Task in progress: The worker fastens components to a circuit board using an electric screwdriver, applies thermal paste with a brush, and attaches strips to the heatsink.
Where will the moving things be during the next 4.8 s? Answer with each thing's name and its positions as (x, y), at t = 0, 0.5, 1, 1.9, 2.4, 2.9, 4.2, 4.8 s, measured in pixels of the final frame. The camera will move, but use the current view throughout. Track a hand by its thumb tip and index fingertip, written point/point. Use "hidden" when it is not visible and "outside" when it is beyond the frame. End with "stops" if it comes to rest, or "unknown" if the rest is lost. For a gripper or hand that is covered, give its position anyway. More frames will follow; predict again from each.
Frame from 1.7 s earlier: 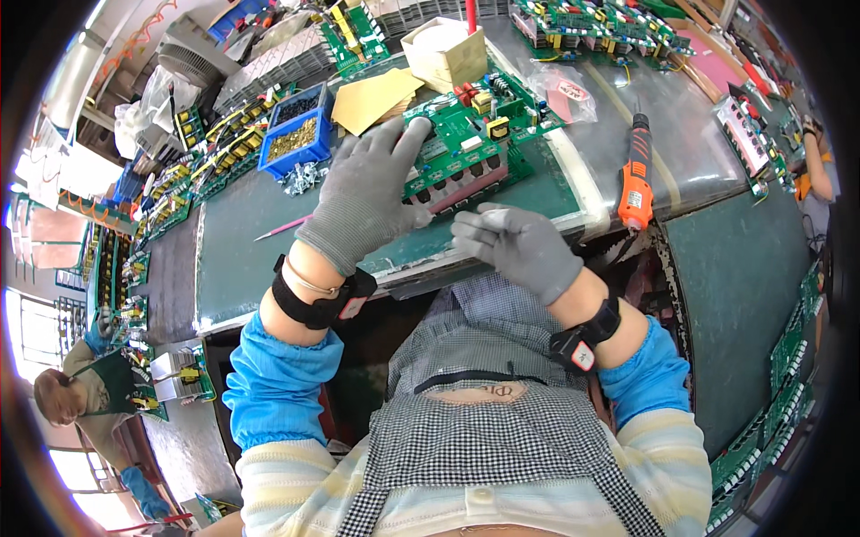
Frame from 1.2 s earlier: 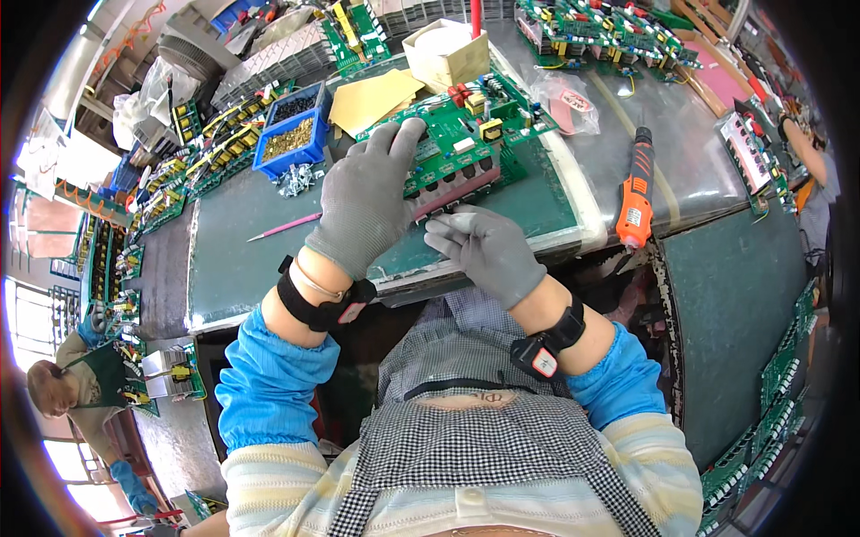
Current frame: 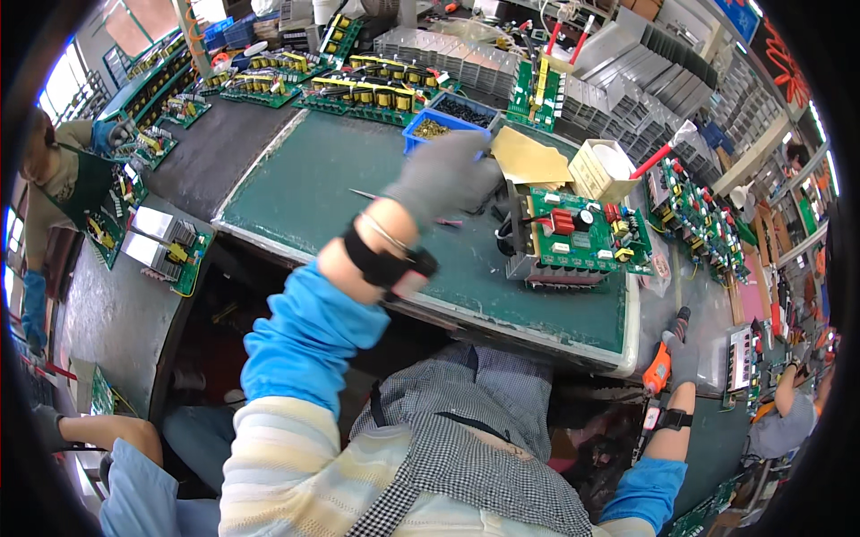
orange electric screwdriver: (666, 353) (700, 345) (660, 336) (493, 328) (520, 348) (554, 400) (555, 407) (563, 412)
small silver screw: hidden hidden (385, 154) (431, 191) (499, 193) (578, 271) (597, 288) (591, 280)
left hand: (500, 166)/(485, 148) (406, 182)/(406, 175) (384, 164)/(382, 158) (421, 196)/(426, 185) (475, 206)/(495, 172) (536, 267)/(572, 219) unknown
right hand: (667, 333)/(677, 331) (709, 347)/(702, 314) (674, 352)/(641, 328) (495, 343)/(484, 303) (539, 372)/(516, 323) (576, 420)/(560, 375) (588, 398)/(556, 392) (598, 396)/(563, 392)

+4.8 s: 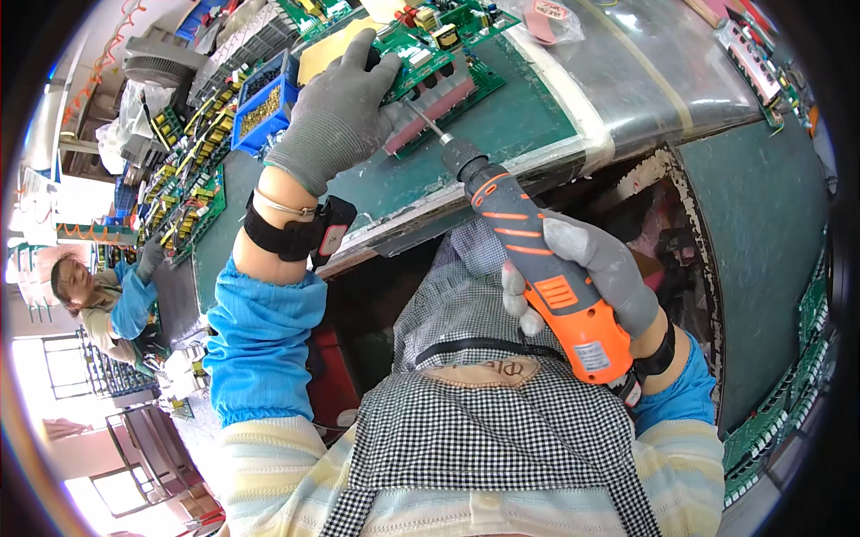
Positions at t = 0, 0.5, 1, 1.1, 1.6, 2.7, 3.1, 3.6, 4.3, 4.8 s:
green circuit board assembly with red capacitors: (430, 60) (427, 58) (419, 71) (417, 72) (466, 73) (482, 68) (472, 67) (410, 69) (401, 67) (401, 67)
orange electric screwdriver: (540, 262) (538, 253) (577, 231) (574, 232) (635, 231) (660, 138) (648, 120) (565, 53) (625, 107) (468, 235)
left hand: (387, 104)/(392, 57) (394, 102)/(393, 55) (330, 153)/(335, 140) (337, 153)/(343, 145) (538, 196)/(547, 164) (342, 114)/(346, 99) (401, 111)/(406, 69) (384, 149)/(373, 108) (311, 162)/(312, 154) (306, 160)/(308, 152)
right hand: (551, 222)/(509, 243) (555, 222)/(510, 230) (590, 239)/(558, 198) (592, 241)/(558, 200) (660, 233)/(621, 210) (694, 127)/(650, 103) (687, 107)/(647, 76) (581, 17)/(542, 11) (663, 91)/(611, 54) (485, 270)/(448, 201)

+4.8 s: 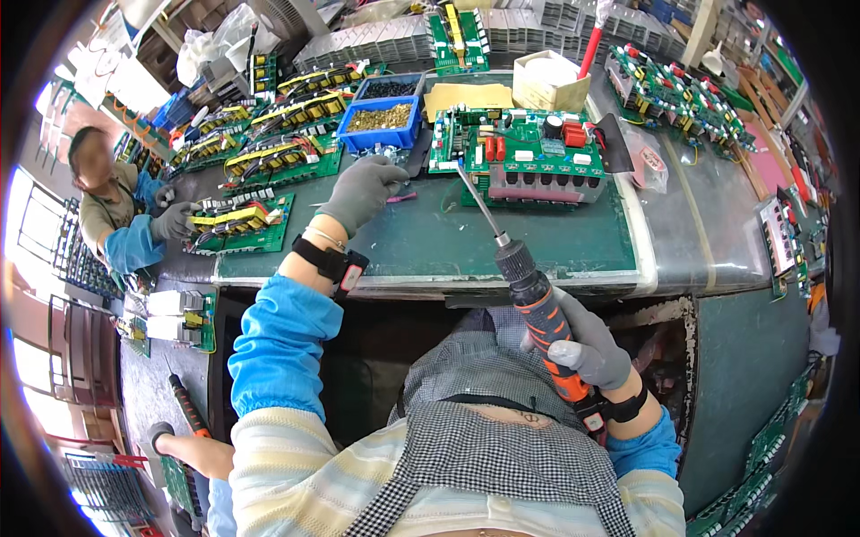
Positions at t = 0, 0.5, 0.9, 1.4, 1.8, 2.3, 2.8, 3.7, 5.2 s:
orange electric screwdriver: (544, 320) (538, 323) (513, 323) (544, 329) (626, 331) (645, 277) (644, 202) (587, 315) (606, 326)
small silver screw: hidden (393, 162) (409, 194) (475, 194) (658, 202) (714, 162) (710, 133) (566, 176) (584, 180)
left hand: (400, 186)/(403, 180) (377, 153)/(385, 154) (393, 168)/(407, 174) (470, 174)/(472, 170) (542, 167)/(567, 103) (534, 172)/(560, 125) (551, 169)/(573, 122) (534, 178)/(567, 118) (535, 163)/(557, 128)
right hand: (556, 351)/(531, 286) (547, 349)/(527, 296) (520, 350)/(504, 296) (544, 358)/(544, 296) (633, 347)/(622, 303) (667, 278)/(641, 257) (670, 195)/(639, 182) (597, 324)/(576, 289) (626, 303)/(589, 301)

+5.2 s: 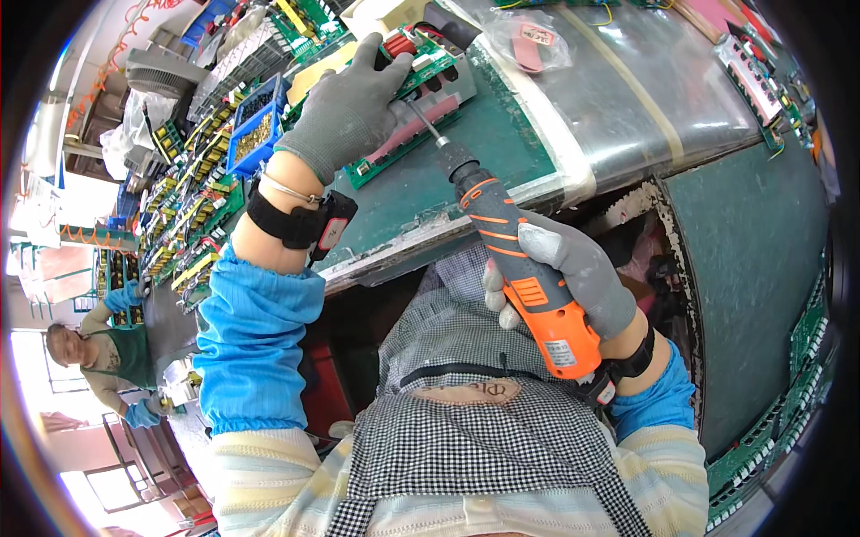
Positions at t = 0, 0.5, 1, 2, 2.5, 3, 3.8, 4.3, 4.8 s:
green circuit board assembly with red capacitors: (398, 97) (392, 91) (356, 104) (379, 102) (438, 31) (751, 123) (692, 65) (733, 76) (733, 76)
orange electric screwdriver: (517, 262) (524, 249) (548, 251) (616, 112) stops
left hand: (393, 103)/(402, 55) (420, 96)/(404, 55) (457, 100)/(422, 61) (277, 138)/(299, 123) (262, 88)/(309, 61) (671, 127)/(690, 134) (550, 99)/(578, 102) (294, 175)/(316, 151) (154, 378)/(149, 359)
right hand: (528, 226)/(490, 235) (541, 211)/(496, 220) (563, 218)/(529, 235) (486, 40)/(483, 44) outside (757, 74)/(744, 70) (707, 83)/(698, 47) (752, 61)/(744, 40) (435, 14)/outside

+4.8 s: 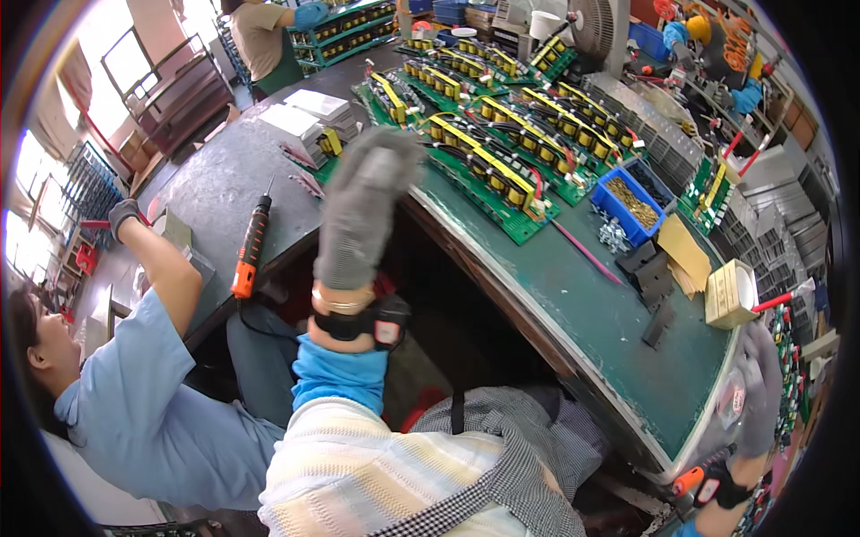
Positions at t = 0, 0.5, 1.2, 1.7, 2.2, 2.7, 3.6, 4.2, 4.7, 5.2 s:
circuit board with two silver heatsinks: (312, 128) (316, 140) (356, 108) (644, 349) (677, 365) (678, 358) (675, 361) (698, 350) (704, 338) (707, 328)
red-handled brush: (778, 299) (778, 299) (778, 299) (778, 299) (778, 299) (778, 299) (813, 367) (777, 323) (755, 329) (774, 351)
left hand: (377, 154)/(392, 133) (252, 109)/(268, 110) (251, 100)/(272, 90) (594, 355)/(606, 301) (656, 354)/(653, 339) (645, 297)/(660, 284) (615, 367)/(649, 297) (672, 352)/(667, 321) (693, 326)/(657, 316) (686, 306)/(653, 325)
right hand: (757, 382)/(765, 344) (368, 126)/(354, 139) (393, 118)/(365, 120) (714, 429)/(681, 387) (725, 404)/(698, 394) (742, 390)/(746, 367) unknown

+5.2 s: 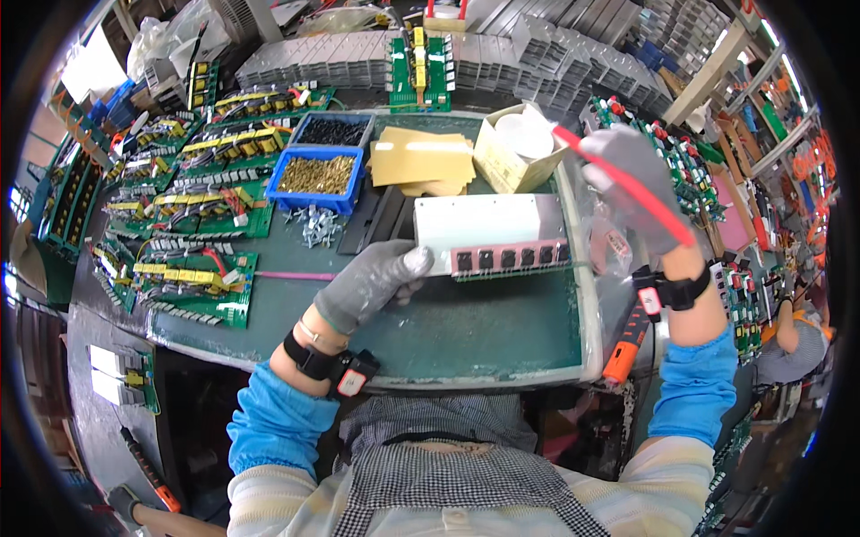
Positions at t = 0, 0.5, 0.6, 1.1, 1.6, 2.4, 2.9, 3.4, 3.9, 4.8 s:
circuit board with two silver heatsinks: (492, 236) (501, 234) (500, 235) (499, 235) (497, 236) (500, 238) (498, 239) (498, 244) (501, 253) (494, 291)
red-handled brush: (621, 181) (637, 182) (627, 181) (616, 163) (670, 184) (635, 199) (681, 211) (688, 242) (708, 227) (572, 180)
left hand: (430, 251)/(428, 277) (437, 247)/(424, 279) (437, 248)/(424, 279) (436, 248)/(427, 276) (434, 248)/(424, 277) (435, 251)/(426, 276) (432, 254)/(426, 275) (432, 258)/(429, 274) (450, 284)/(442, 262) (424, 350)/(416, 252)
right hand: (594, 173)/(592, 151) (556, 188)/(554, 177) (543, 193)/(545, 179) (528, 187)/(538, 169) (599, 197)/(613, 181) (534, 208)/(544, 189) (620, 210)/(631, 204) (618, 228)/(622, 216) (676, 208)/(672, 199) (554, 163)/(551, 150)

